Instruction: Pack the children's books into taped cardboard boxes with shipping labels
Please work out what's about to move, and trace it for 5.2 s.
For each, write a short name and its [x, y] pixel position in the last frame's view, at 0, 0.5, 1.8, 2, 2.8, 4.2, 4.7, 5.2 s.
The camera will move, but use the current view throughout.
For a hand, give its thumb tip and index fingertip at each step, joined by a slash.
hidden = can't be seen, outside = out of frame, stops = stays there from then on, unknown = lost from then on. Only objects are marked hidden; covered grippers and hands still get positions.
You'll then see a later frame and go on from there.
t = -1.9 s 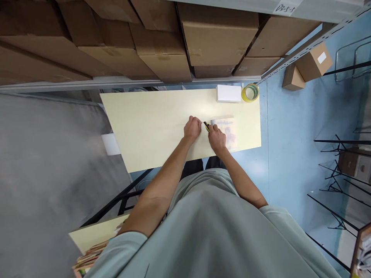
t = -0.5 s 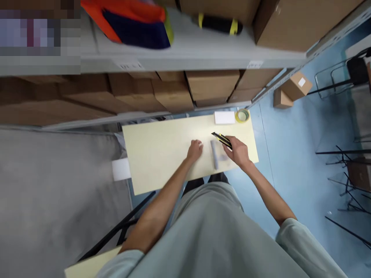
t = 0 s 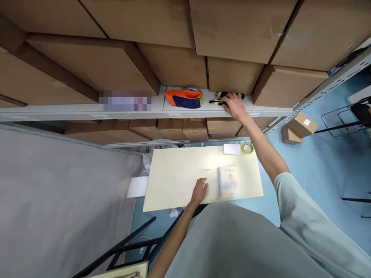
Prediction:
slim yellow and black utility knife: [220, 102] [229, 103] stops
children's book in translucent wrap: [228, 182] [228, 182] [210, 177] [195, 178] [164, 166] stops
left hand: [206, 184]/[207, 179] [214, 186]/[213, 184] [203, 184]/[193, 173] [188, 184]/[179, 174] [155, 169]/[153, 161] outside unknown
right hand: [223, 104]/[222, 102] [239, 160]/[240, 158] unknown

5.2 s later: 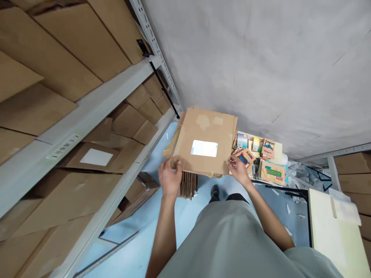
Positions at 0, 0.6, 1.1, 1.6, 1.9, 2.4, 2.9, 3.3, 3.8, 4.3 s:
cardboard box with white label: [206, 142] [223, 136] outside outside outside outside outside outside outside outside
left hand: [178, 162]/[175, 158] [184, 156]/[182, 151] [301, 169]/[293, 164] outside outside outside outside outside outside outside
right hand: [228, 162]/[227, 157] [248, 166]/[248, 165] [324, 229]/[322, 223] outside outside outside outside outside outside outside

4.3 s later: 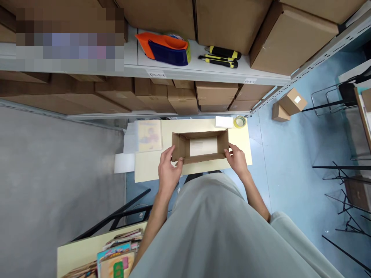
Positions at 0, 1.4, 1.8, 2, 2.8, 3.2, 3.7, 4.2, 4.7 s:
cardboard box with white label: [201, 147] [200, 145] [201, 143] [201, 142] [200, 145] [202, 145] [208, 146] [209, 148] [208, 145]
left hand: [180, 157]/[176, 145] [187, 159]/[181, 146] [181, 149]/[178, 137] [182, 148]/[181, 139] [181, 152]/[179, 143] [183, 147]/[179, 138] [191, 148]/[187, 142] stops
right hand: [226, 150]/[224, 144] [222, 146]/[222, 137] [220, 144]/[219, 133] [219, 145]/[218, 135] [218, 149]/[217, 138] [218, 146]/[218, 137] [224, 147]/[226, 138] stops

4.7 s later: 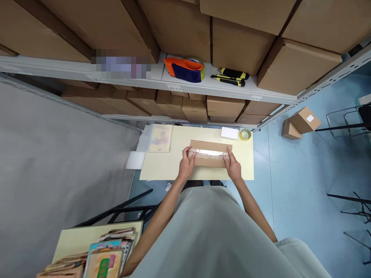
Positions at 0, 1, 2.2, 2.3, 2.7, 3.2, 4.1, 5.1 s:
cardboard box with white label: [210, 154] [214, 158] [227, 158] [227, 158] [201, 156] [197, 156] [198, 157] [195, 153]
orange and blue tape dispenser: [184, 69] [184, 69] [184, 69] [184, 69] [184, 69] [184, 69] [177, 116] [202, 163]
left hand: [194, 153]/[191, 147] [194, 159]/[195, 148] [212, 159]/[209, 150] [210, 160]/[207, 151] [185, 158]/[181, 149] [179, 158]/[178, 150] [181, 158]/[179, 149] [175, 165]/[176, 163]
right hand: [225, 158]/[228, 148] [230, 163]/[236, 153] [242, 163]/[245, 153] [241, 164]/[245, 153] [219, 158]/[222, 146] [194, 116]/[203, 98] [172, 126]/[190, 123] [199, 175]/[209, 170]

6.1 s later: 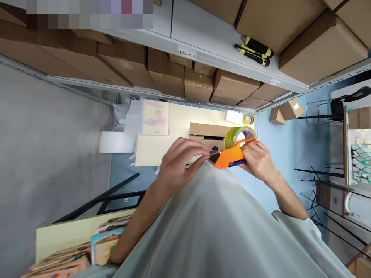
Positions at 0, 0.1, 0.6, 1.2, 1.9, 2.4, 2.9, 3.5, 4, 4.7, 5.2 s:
cardboard box with white label: [209, 137] [209, 137] [209, 137] [209, 137] [209, 137] [209, 137] [209, 137] [209, 137] [213, 139] [221, 138] [220, 140]
orange and blue tape dispenser: [233, 152] [231, 153] [223, 154] [215, 152] [221, 140] [220, 138] [219, 137] [220, 138] [223, 138] [244, 139] [255, 140]
left hand: [207, 155]/[207, 156] [205, 155]/[204, 157] [192, 153]/[192, 155] [185, 152]/[184, 144] [175, 137]/[174, 130] [182, 137]/[181, 131] [186, 137]/[186, 134] [186, 136]/[181, 134] [212, 152]/[203, 124] [214, 150]/[209, 126] [209, 153]/[208, 129]
right hand: [231, 165]/[237, 158] [230, 165]/[236, 159] [223, 166]/[231, 162] [214, 167]/[224, 162] [220, 148]/[234, 148] [215, 144]/[230, 144] [215, 144]/[228, 143] [215, 145]/[228, 144] [218, 145]/[227, 143] [242, 146]/[247, 146] [254, 146]/[259, 146]

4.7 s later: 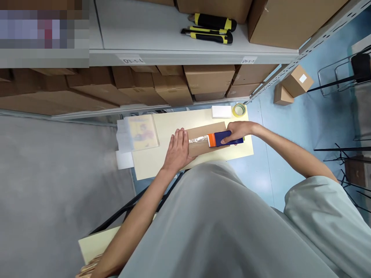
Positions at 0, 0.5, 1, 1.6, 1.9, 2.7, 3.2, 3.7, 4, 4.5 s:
cardboard box with white label: [203, 141] [204, 141] [204, 140] [204, 139] [204, 139] [206, 147] [201, 149] [200, 147] [201, 147] [206, 145]
orange and blue tape dispenser: [224, 138] [241, 136] [250, 135] [237, 136] [234, 138] [237, 112] [134, 22] [143, 29] stops
left hand: [199, 155]/[187, 131] [196, 158]/[188, 133] [197, 158]/[189, 131] [194, 154]/[189, 131] [192, 154]/[189, 132] [186, 160]/[190, 138] [187, 160]/[191, 140] [188, 159]/[190, 139] [193, 159]/[190, 139] [203, 147]/[188, 138]
right hand: [220, 149]/[230, 145] [239, 143]/[247, 141] [249, 141]/[255, 140] [236, 141]/[244, 140] [234, 141]/[238, 139] [234, 119]/[242, 119] [135, 37]/[153, 26] [175, 95]/[176, 70] [209, 158]/[206, 147] [213, 146]/[225, 137]

